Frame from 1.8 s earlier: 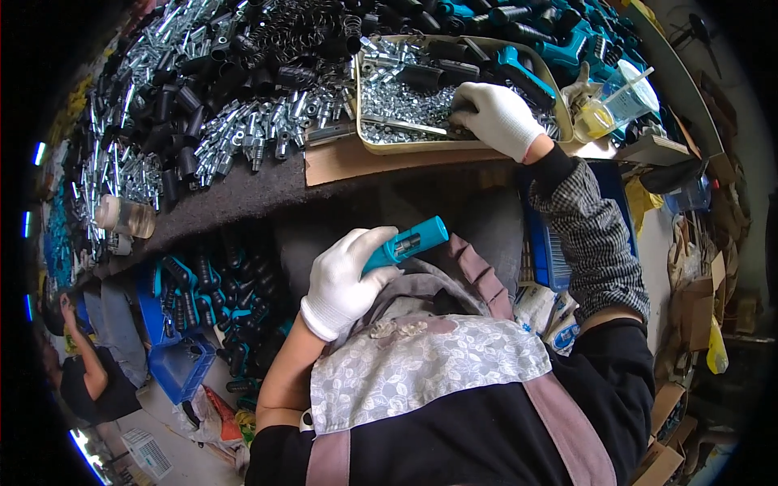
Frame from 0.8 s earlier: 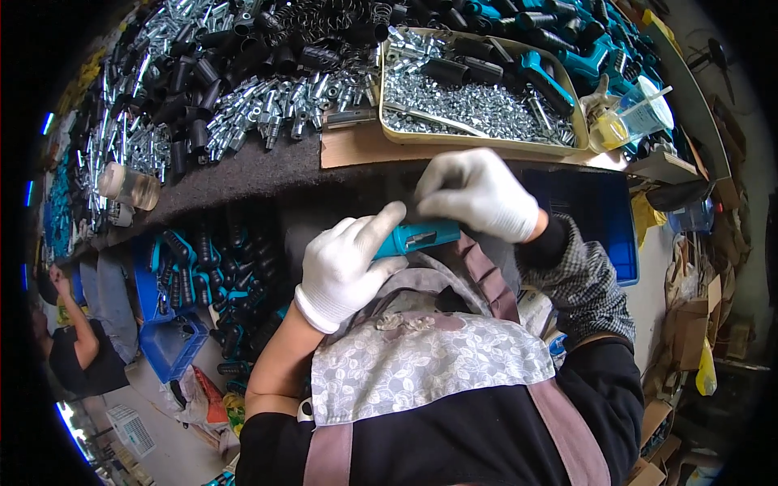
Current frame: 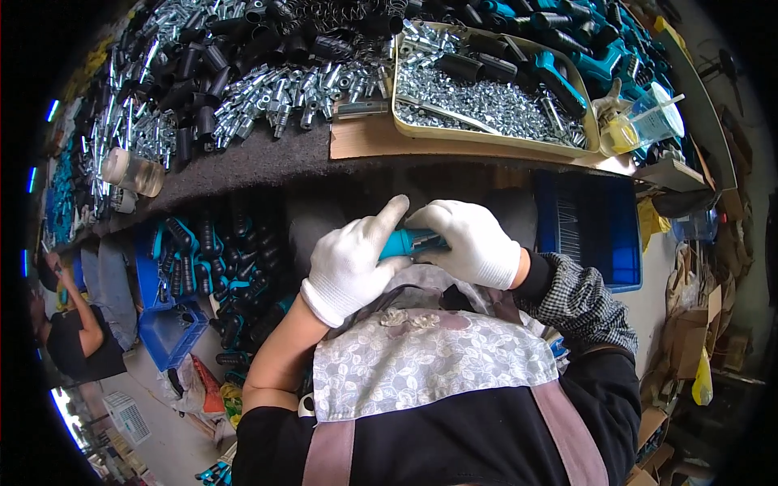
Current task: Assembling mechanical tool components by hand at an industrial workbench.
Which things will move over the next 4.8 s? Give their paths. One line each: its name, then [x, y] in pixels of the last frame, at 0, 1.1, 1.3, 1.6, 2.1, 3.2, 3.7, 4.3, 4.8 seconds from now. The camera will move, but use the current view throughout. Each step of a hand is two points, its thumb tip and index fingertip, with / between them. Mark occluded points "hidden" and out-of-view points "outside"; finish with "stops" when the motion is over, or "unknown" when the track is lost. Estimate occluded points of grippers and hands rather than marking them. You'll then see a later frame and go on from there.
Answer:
teal tool barrel with metal tube: [407, 243] [408, 200] [399, 193] [400, 191] [402, 192] [412, 214] [416, 248] [424, 232] [411, 229]
black ribbed grip sleeve: [458, 67] [458, 67] [458, 67] [458, 67] [458, 67] [445, 166] [435, 240] [431, 228] [419, 224]
left hand: [400, 262]/[403, 197] [398, 240]/[387, 203] [391, 219]/[389, 193] [394, 224]/[388, 189] [380, 223]/[401, 195] [392, 226]/[405, 206] [418, 248]/[410, 200] [442, 256]/[422, 215] [430, 253]/[410, 212]
right hand: [423, 261]/[409, 227] [488, 123]/[486, 116] [440, 186]/[436, 176] [404, 213]/[418, 203] [383, 210]/[393, 183] [465, 166]/[443, 149] [428, 258]/[418, 225] [521, 84]/[520, 78] [530, 94]/[534, 93]

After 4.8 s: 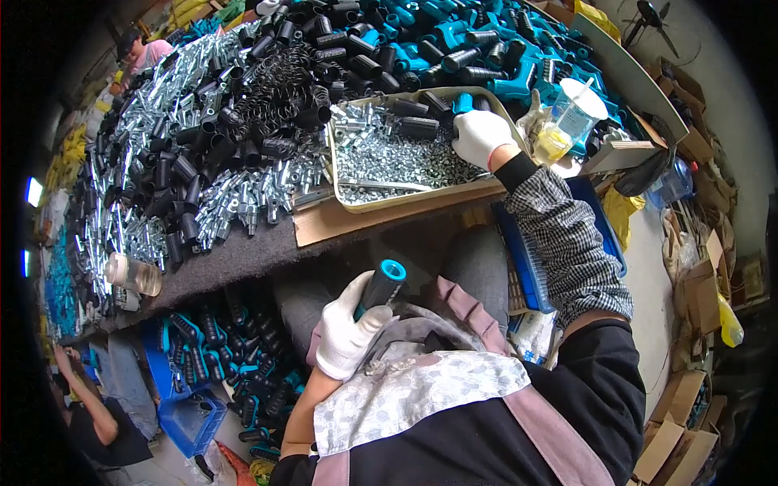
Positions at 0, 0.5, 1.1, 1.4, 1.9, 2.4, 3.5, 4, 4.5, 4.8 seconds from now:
teal tool barrel with metal tube: [377, 292] [368, 279] [368, 281] [367, 281] [341, 307] [330, 332] [371, 356] [316, 290] [311, 300] [326, 321]
black ribbed grip sleeve: [382, 286] [372, 274] [375, 271] [373, 270] [353, 290] [352, 322] [395, 351] [321, 276] [319, 284] [345, 307]
teal pistol-grip handle: [467, 106] [467, 106] [467, 106] [474, 111] [431, 257] [421, 267] [441, 303] [357, 188] [385, 227] [402, 291]
black coil spring: hidden hidden [402, 236] [394, 233] [374, 253] hidden hidden [340, 243] [341, 254] hidden
left hand: [395, 308]/[375, 276] [384, 296]/[366, 266] [392, 296]/[367, 257] [386, 296]/[362, 261] [368, 313]/[345, 277] [357, 347]/[356, 312] [367, 349]/[372, 330] [343, 286]/[324, 271] [339, 297]/[322, 278] [346, 326]/[337, 305]
right hand: [461, 137]/[466, 133] [458, 155]/[452, 144] [428, 169]/[424, 146] [476, 124]/[476, 97] [432, 243]/[404, 233] [415, 315]/[384, 303] [433, 234]/[402, 221] [395, 239]/[383, 182] [392, 246]/[364, 199] [404, 303]/[370, 285]

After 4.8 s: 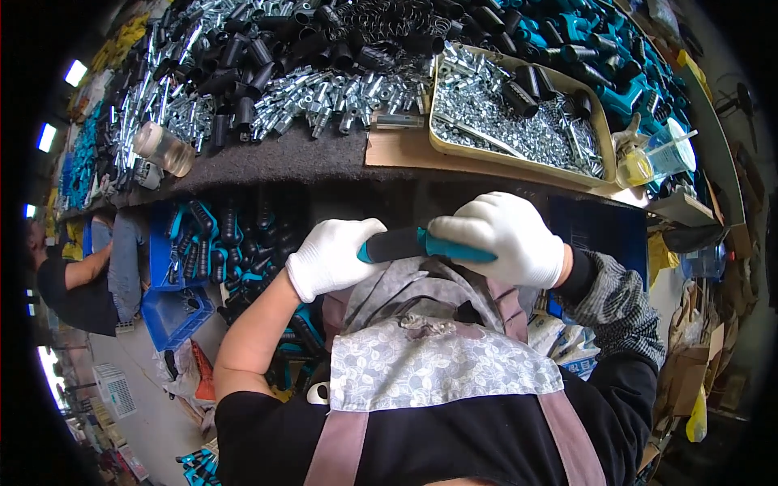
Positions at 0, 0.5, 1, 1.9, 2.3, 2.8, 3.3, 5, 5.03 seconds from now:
teal tool barrel with metal tube: [366, 253] [374, 280] [372, 248] [381, 249] [372, 259] [323, 224] [319, 215] [288, 194] [310, 201]
black ribbed grip sleeve: [394, 244] [404, 277] [401, 239] [397, 239] [400, 250] [366, 238] [356, 233] [344, 192] [368, 191]
teal pistol-grip handle: [468, 248] [468, 276] [484, 233] [447, 241] [457, 254] [426, 269] [414, 272] [425, 203] [433, 194]
left hand: [385, 265]/[383, 240] [388, 308]/[394, 284] [376, 250]/[375, 238] [403, 247]/[392, 226] [377, 266]/[391, 270] [300, 193]/[318, 206] [307, 172]/[305, 204] [305, 152]/[308, 168] [291, 157]/[291, 184]
right hand: [460, 261]/[436, 230] [465, 287]/[437, 263] [544, 200]/[491, 158] [448, 243]/[426, 215] [449, 261]/[435, 232] [426, 272]/[404, 234] [404, 269]/[393, 233] [411, 242]/[406, 209] [417, 222]/[413, 189]

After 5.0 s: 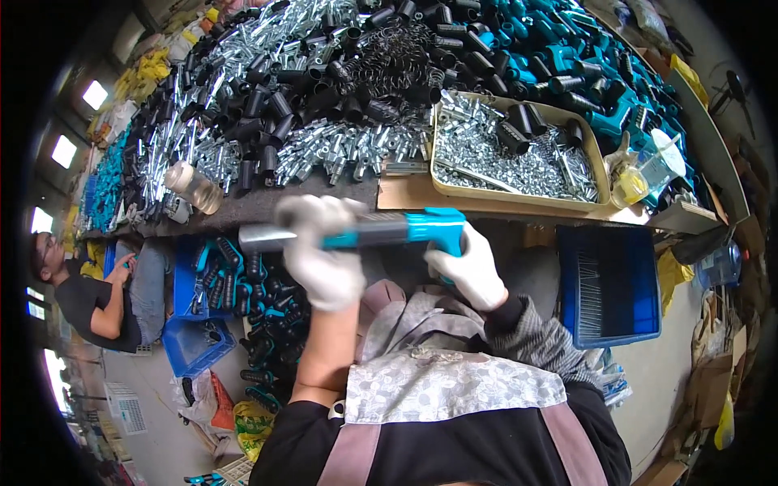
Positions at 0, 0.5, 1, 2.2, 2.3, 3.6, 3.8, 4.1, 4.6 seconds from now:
teal tool barrel with metal tube: [331, 237] [459, 284] [444, 178] [436, 263] [434, 266] [438, 296] [438, 297] [440, 297] [442, 292]
black ribbed grip sleeve: [382, 230] [413, 232] [459, 236] [479, 278] [476, 281] hidden hidden hidden hidden
teal pistol-grip handle: [440, 231] [452, 253] [474, 296] [537, 278] [537, 279] [534, 295] stops
left hand: [314, 199]/[314, 222] [474, 314]/[484, 300] [439, 131]/[483, 127] [401, 249]/[400, 240] [398, 253]/[397, 244] [390, 295]/[394, 273] [395, 298]/[403, 288] [398, 295]/[402, 279] [399, 297]/[411, 281]
right hand: [428, 258]/[424, 228] [420, 305]/[412, 290] [507, 315]/[428, 273] [441, 285]/[434, 243] [442, 287]/[431, 246] [436, 310]/[434, 285] [436, 312]/[433, 285] [437, 309]/[435, 285] [440, 308]/[439, 281]

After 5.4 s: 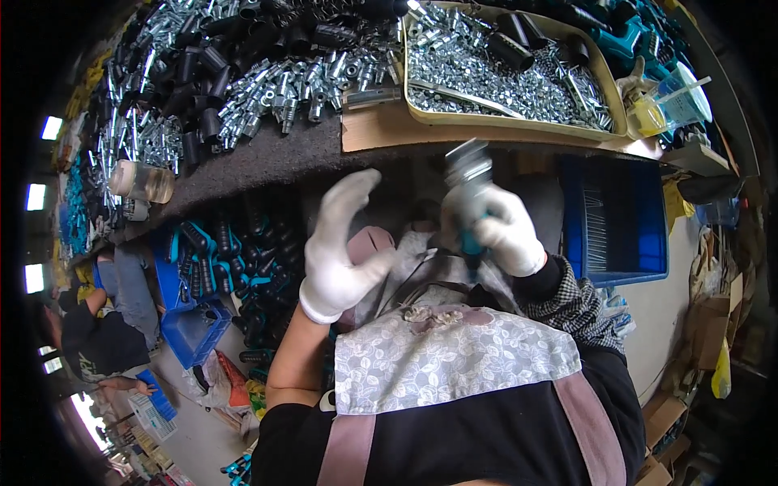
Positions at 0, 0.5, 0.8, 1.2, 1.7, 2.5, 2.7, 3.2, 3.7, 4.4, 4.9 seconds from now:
teal tool barrel with metal tube: [472, 213] [434, 203] hidden hidden hidden hidden hidden [257, 268] hidden hidden hidden
black ribbed grip sleeve: hidden [425, 222] hidden hidden hidden hidden hidden [249, 273] hidden hidden hidden
teal pistol-grip handle: [451, 241] [408, 244] [423, 244] [430, 224] [430, 218] [430, 209] [430, 206] [225, 297] [301, 283] hidden hidden
left hand: [398, 249]/[370, 183] [406, 267]/[403, 227] [422, 261]/[418, 233] [432, 243]/[422, 217] [431, 233]/[424, 223] [441, 223]/[437, 218] [432, 227]/[427, 206] [239, 322]/[212, 292] [309, 295]/[286, 266] [324, 269]/[315, 263] [268, 99]/[266, 91]
right hand: [477, 231]/[448, 215] [435, 191]/[433, 186] [429, 201]/[426, 194] [427, 206]/[422, 199] [413, 194]/[413, 194] [423, 192]/[428, 189] [446, 165]/[436, 164] [456, 196]/[449, 199] [446, 200]/[445, 199] [445, 193]/[428, 188] [383, 116]/[383, 100]

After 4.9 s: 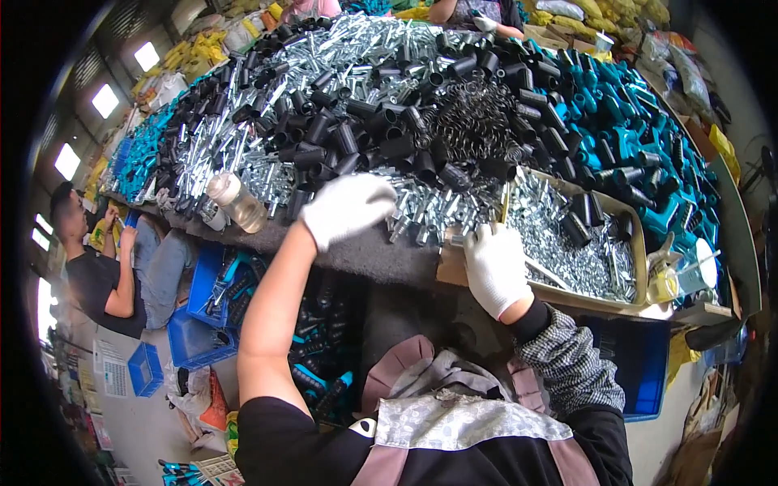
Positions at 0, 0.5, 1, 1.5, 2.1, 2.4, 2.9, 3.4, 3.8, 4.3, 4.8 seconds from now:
slotted steel tube: [462, 238] [459, 244] [497, 277] [448, 347] [465, 320] [472, 318] [485, 353] [493, 373] [492, 370] [506, 371] [501, 353]
black ribbed grip sleeve: [575, 231] [575, 231] [575, 231] [575, 231] [582, 210] [569, 217] stops
small steel insert: hidden hidden [460, 259] [452, 282] [443, 306] [439, 317] [461, 349] hidden hidden hidden hidden
left hand: [391, 208]/[388, 198] [368, 97]/[360, 95] [461, 273]/[466, 245] [448, 361]/[434, 342] [453, 327]/[445, 315] [441, 308]/[443, 308] [462, 333]/[463, 338] [484, 380]/[491, 363] [477, 376]/[478, 364] [490, 377]/[492, 364] [489, 373]/[495, 349]
right hand: [470, 257]/[474, 245] [465, 257]/[471, 241] [491, 295]/[498, 267] [511, 290]/[523, 285] [567, 215]/[576, 202] [545, 307]/[554, 284] [504, 370]/[505, 344] [542, 360]/[541, 340] [600, 328]/[599, 322] [595, 324]/[592, 325] [570, 360]/[569, 349]

